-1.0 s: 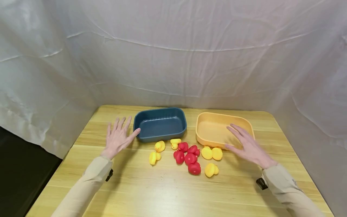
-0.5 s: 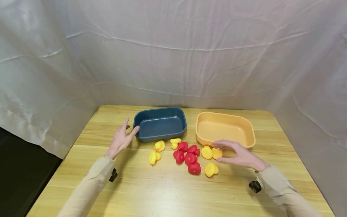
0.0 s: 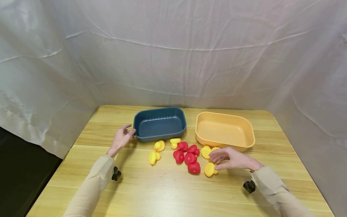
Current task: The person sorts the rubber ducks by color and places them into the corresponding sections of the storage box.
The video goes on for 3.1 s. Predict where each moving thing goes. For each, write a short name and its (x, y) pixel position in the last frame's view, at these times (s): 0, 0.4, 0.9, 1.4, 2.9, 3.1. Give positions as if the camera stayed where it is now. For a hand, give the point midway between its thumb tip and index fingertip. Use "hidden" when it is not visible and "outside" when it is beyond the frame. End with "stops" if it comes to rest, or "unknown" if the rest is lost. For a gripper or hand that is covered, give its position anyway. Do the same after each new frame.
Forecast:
yellow rubber duck: (210, 170) (210, 169) (210, 170) (209, 168) (184, 130) (180, 127)
left hand: (134, 127) (135, 128) (138, 129) (138, 129) stops
right hand: (213, 162) (212, 165) (210, 166) (210, 165) (185, 129) (180, 126)

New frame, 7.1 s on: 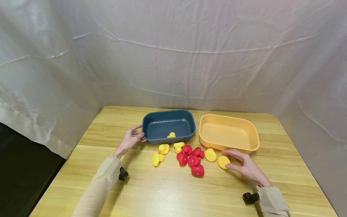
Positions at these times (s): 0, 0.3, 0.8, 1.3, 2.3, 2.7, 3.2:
yellow rubber duck: (224, 162) (223, 162) (223, 162) (224, 162) (213, 149) (201, 138) (184, 129)
right hand: (225, 159) (224, 158) (223, 159) (224, 159) (213, 147) (201, 136) (183, 127)

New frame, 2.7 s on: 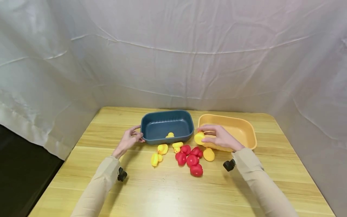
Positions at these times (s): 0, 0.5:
yellow rubber duck: (200, 138) (183, 129)
right hand: (200, 136) (182, 127)

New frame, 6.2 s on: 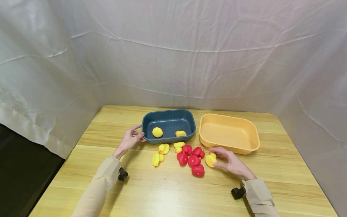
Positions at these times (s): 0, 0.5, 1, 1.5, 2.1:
yellow rubber duck: (211, 160) (209, 157) (205, 149) (200, 137) (194, 127)
right hand: (212, 157) (210, 154) (205, 147) (200, 136) (194, 126)

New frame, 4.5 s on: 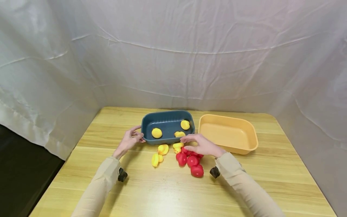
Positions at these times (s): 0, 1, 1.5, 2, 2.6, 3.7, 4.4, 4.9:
yellow rubber duck: (178, 147) (174, 150) (173, 154) (172, 155) (172, 155) (172, 156) (172, 152) (170, 146)
right hand: (183, 145) (178, 150) (176, 153) (174, 153) (172, 153) (171, 156) (171, 152) (171, 147)

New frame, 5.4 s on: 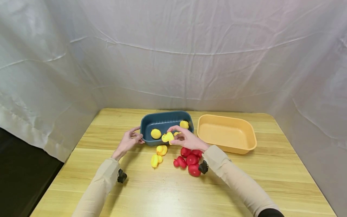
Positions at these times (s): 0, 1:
yellow rubber duck: (168, 137) (164, 126)
right hand: (170, 138) (166, 127)

